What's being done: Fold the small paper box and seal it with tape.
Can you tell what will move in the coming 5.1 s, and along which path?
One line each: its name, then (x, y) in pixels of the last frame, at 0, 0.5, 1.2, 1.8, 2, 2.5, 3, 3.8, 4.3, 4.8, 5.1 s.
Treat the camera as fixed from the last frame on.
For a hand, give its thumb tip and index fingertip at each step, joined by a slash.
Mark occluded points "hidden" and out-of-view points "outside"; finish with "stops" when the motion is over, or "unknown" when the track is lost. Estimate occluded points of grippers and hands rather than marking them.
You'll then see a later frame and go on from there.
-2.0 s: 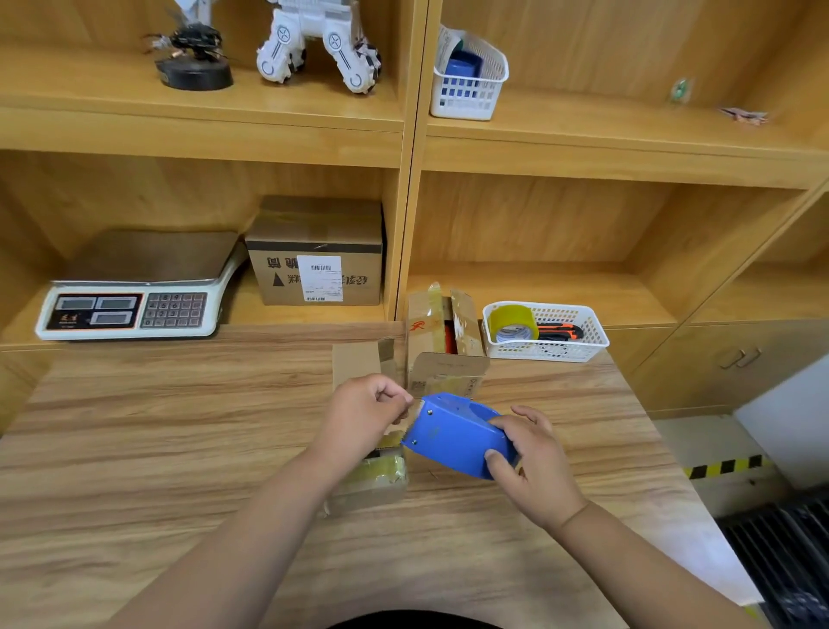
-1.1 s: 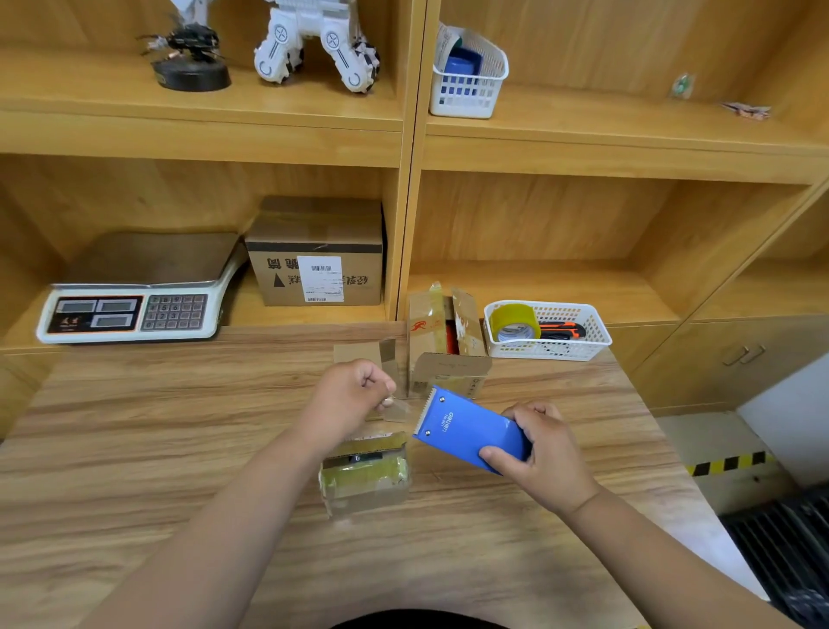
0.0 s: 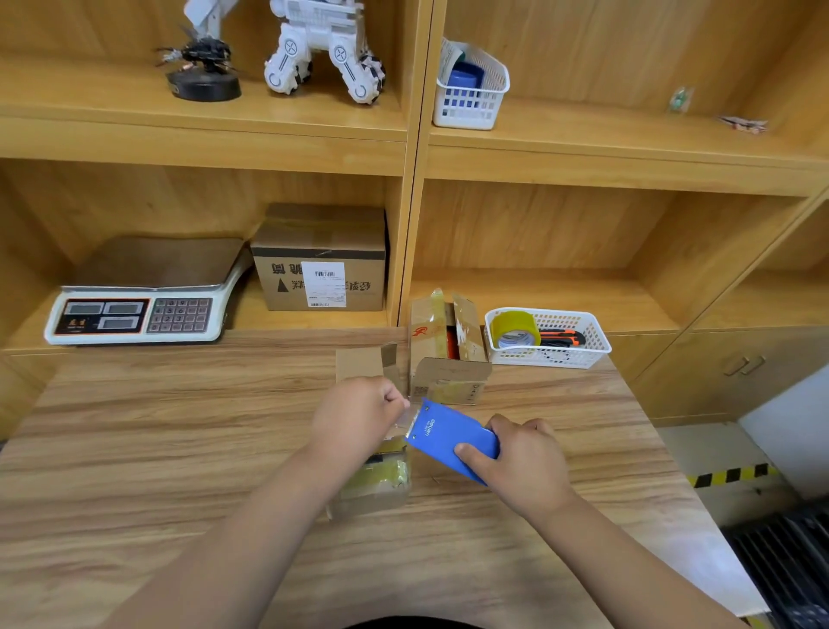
blue tape dispenser: (455, 440) (433, 433) (488, 481) (500, 484) stops
small tape-covered cardboard box: (376, 477) (376, 477) (376, 477) (376, 477) (376, 477) (369, 469) (362, 459) stops
strip of clear tape: (403, 418) (399, 420) (393, 423) (396, 430) (399, 430) (407, 448) (381, 475) (382, 478) (380, 482) (384, 485) (386, 486)
left hand: (399, 396)/(396, 411) (379, 457)/(380, 450) (341, 395)/(375, 416) (354, 410)/(385, 427) (364, 409)/(391, 421) (366, 461)/(363, 412) (358, 476)/(370, 455) (358, 477)/(370, 456) (359, 477)/(371, 456) (376, 466)/(372, 459) (376, 472)/(371, 465)
right hand: (458, 444)/(488, 444) (438, 432)/(466, 442) (486, 493)/(500, 480) (410, 428)/(413, 439) (416, 426)/(418, 441) (438, 448)/(438, 457) (393, 470)/(396, 479) stops

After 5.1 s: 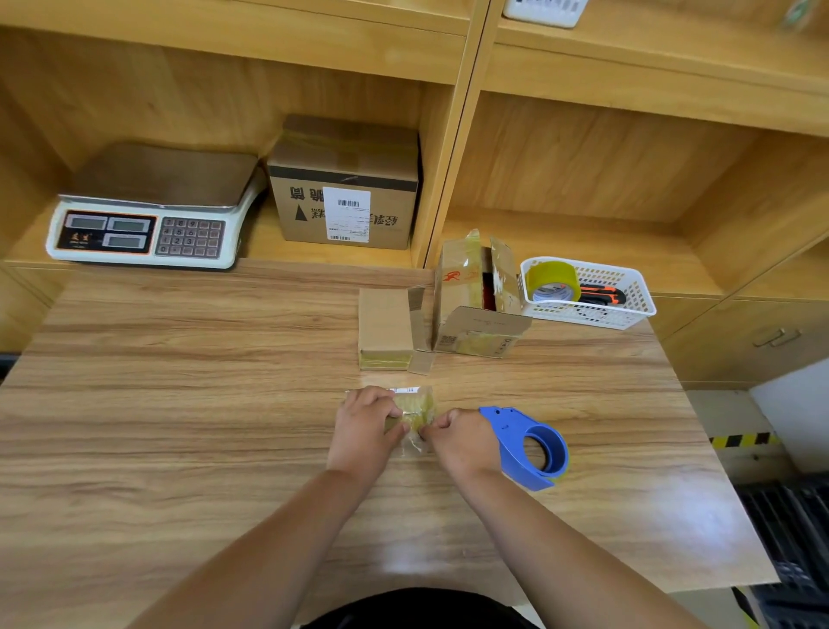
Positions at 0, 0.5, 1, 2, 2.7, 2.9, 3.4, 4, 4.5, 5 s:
blue tape dispenser: (525, 445) (525, 445) (525, 445) (525, 445) (525, 445) (525, 445) (525, 445) (510, 433) (514, 422) (504, 399)
small tape-covered cardboard box: (399, 416) (401, 417) (400, 417) (397, 414) (393, 417) (393, 418) (388, 417) (386, 415) (392, 417) (379, 410)
left hand: (403, 423)/(397, 415) (402, 423)/(398, 415) (403, 423)/(398, 415) (415, 437)/(413, 421) (397, 458)/(407, 433) (399, 445)/(408, 417) (391, 485)/(408, 429) (392, 490)/(411, 424) (421, 426)/(374, 362) (430, 417)/(455, 374)
right hand: (424, 426)/(428, 435) (430, 426)/(442, 415) (434, 428)/(446, 423) (419, 435)/(433, 437) (419, 443)/(436, 427) (437, 443)/(438, 417) (435, 445)/(429, 391) (507, 478)/(525, 442) (518, 433)/(521, 388) (518, 442)/(520, 390)

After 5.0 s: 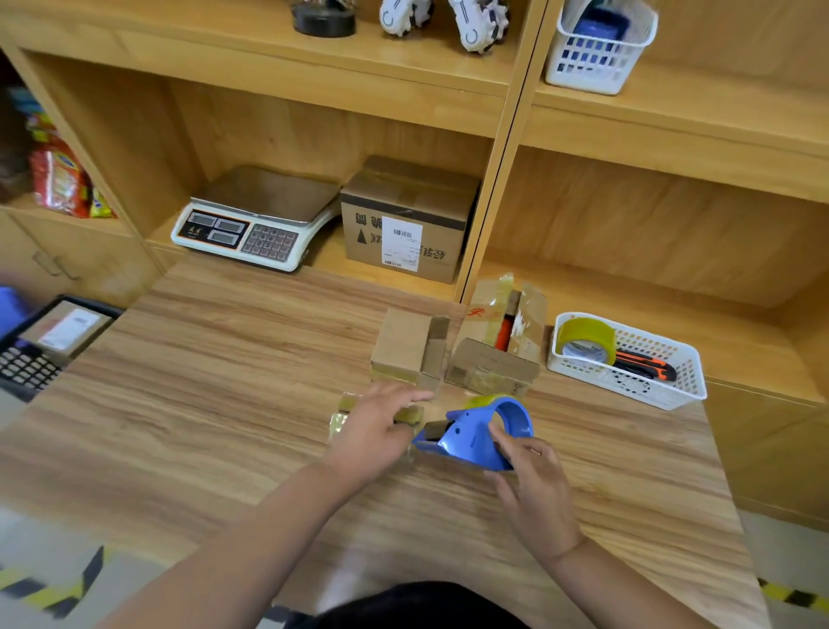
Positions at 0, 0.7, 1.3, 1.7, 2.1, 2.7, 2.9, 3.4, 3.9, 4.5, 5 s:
blue tape dispenser: (477, 433) (463, 433) (427, 437) (431, 421) (430, 413) (410, 411) (408, 414) (403, 418) stops
left hand: (394, 428)/(429, 394) (401, 438)/(415, 420) (369, 406)/(371, 415) (328, 396)/(323, 402) (307, 395)/(304, 400) (306, 398)/(298, 407) (308, 399)/(297, 407) (309, 403)/(299, 412) (306, 399)/(306, 414) (321, 413)/(327, 413) (352, 427)/(345, 392)
right hand: (485, 484)/(490, 426) (471, 479)/(464, 432) (448, 435)/(433, 414) (436, 404)/(433, 396) (429, 391)/(425, 388) (399, 378)/(408, 385) (397, 380)/(401, 385) (398, 389)/(412, 397) (401, 396)/(416, 400) stops

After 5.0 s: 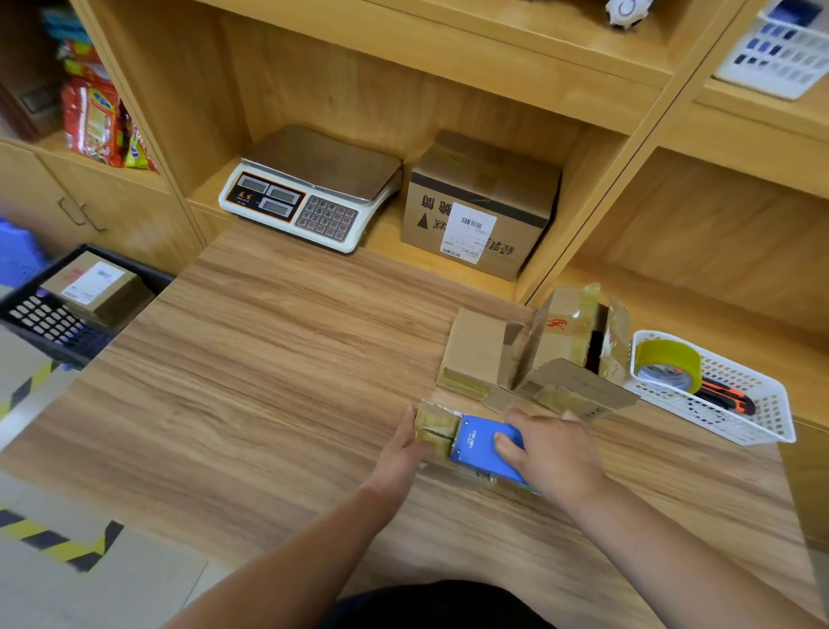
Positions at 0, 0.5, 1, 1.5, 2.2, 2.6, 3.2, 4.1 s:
blue tape dispenser: (490, 449) (494, 449) (521, 453) (578, 475) (545, 478) (553, 475) (542, 463) (519, 469)
small tape-covered cardboard box: (444, 441) (449, 449) (450, 450) (457, 450) (458, 451) (444, 442) (468, 455) (440, 458)
left hand: (439, 448)/(424, 405) (453, 475)/(465, 389) (454, 473)/(463, 397) (456, 475)/(464, 399) (461, 477)/(468, 396) (489, 476)/(505, 417) (469, 500)/(472, 409) (443, 492)/(451, 410)
right hand: (502, 425)/(517, 431) (503, 424)/(517, 428) (530, 429)/(542, 438) (583, 453)/(583, 457) (555, 455)/(559, 454) (562, 452)/(566, 456) (552, 505)/(550, 450) (533, 508)/(539, 464)

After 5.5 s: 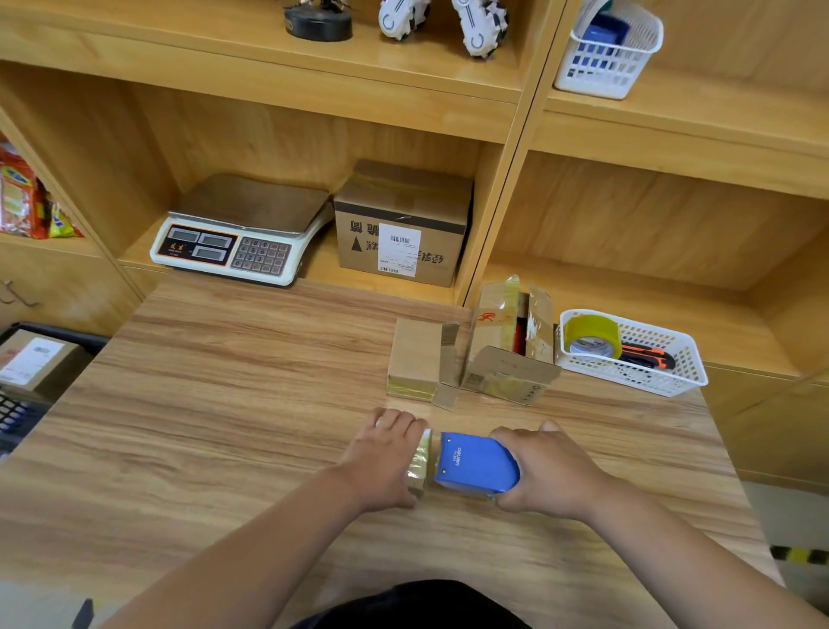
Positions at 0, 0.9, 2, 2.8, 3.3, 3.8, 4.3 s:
blue tape dispenser: (477, 464) (415, 458) (533, 481) (488, 489) (494, 487) (469, 447) (449, 446)
small tape-covered cardboard box: (409, 462) (403, 489) (406, 476) (415, 478) (404, 472) (413, 458) (413, 466)
left hand: (419, 493)/(424, 418) (388, 509)/(390, 422) (379, 511)/(383, 429) (393, 510)/(393, 419) (445, 507)/(453, 442) (391, 487)/(406, 406) (417, 498)/(413, 413)
right hand: (489, 496)/(489, 456) (431, 492)/(438, 452) (547, 520)/(535, 470) (503, 513)/(497, 471) (507, 515)/(504, 466) (479, 483)/(481, 432) (463, 477)/(465, 436)

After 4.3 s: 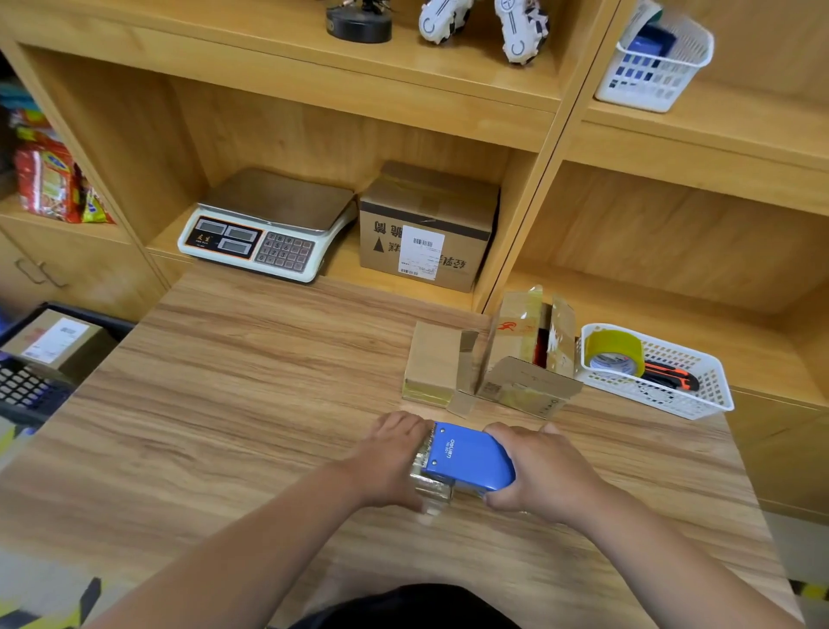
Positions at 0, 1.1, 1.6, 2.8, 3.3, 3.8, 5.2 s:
blue tape dispenser: (469, 458) (540, 490) (550, 489) (530, 489) (579, 483) (587, 492) (587, 492)
small tape-covered cardboard box: (427, 473) (431, 467) (428, 455) (428, 481) (431, 479) (432, 478) (444, 479)
left hand: (430, 506)/(430, 419) (427, 507)/(435, 414) (481, 452)/(492, 433) (469, 452)/(473, 464) (458, 459)/(468, 460) (457, 460)/(469, 454) (460, 454)/(455, 420)
right hand: (480, 490)/(483, 448) (554, 525)/(546, 481) (562, 523)/(553, 477) (537, 495)/(543, 470) (577, 515)/(584, 481) (479, 462)/(482, 471) (468, 462)/(468, 469)

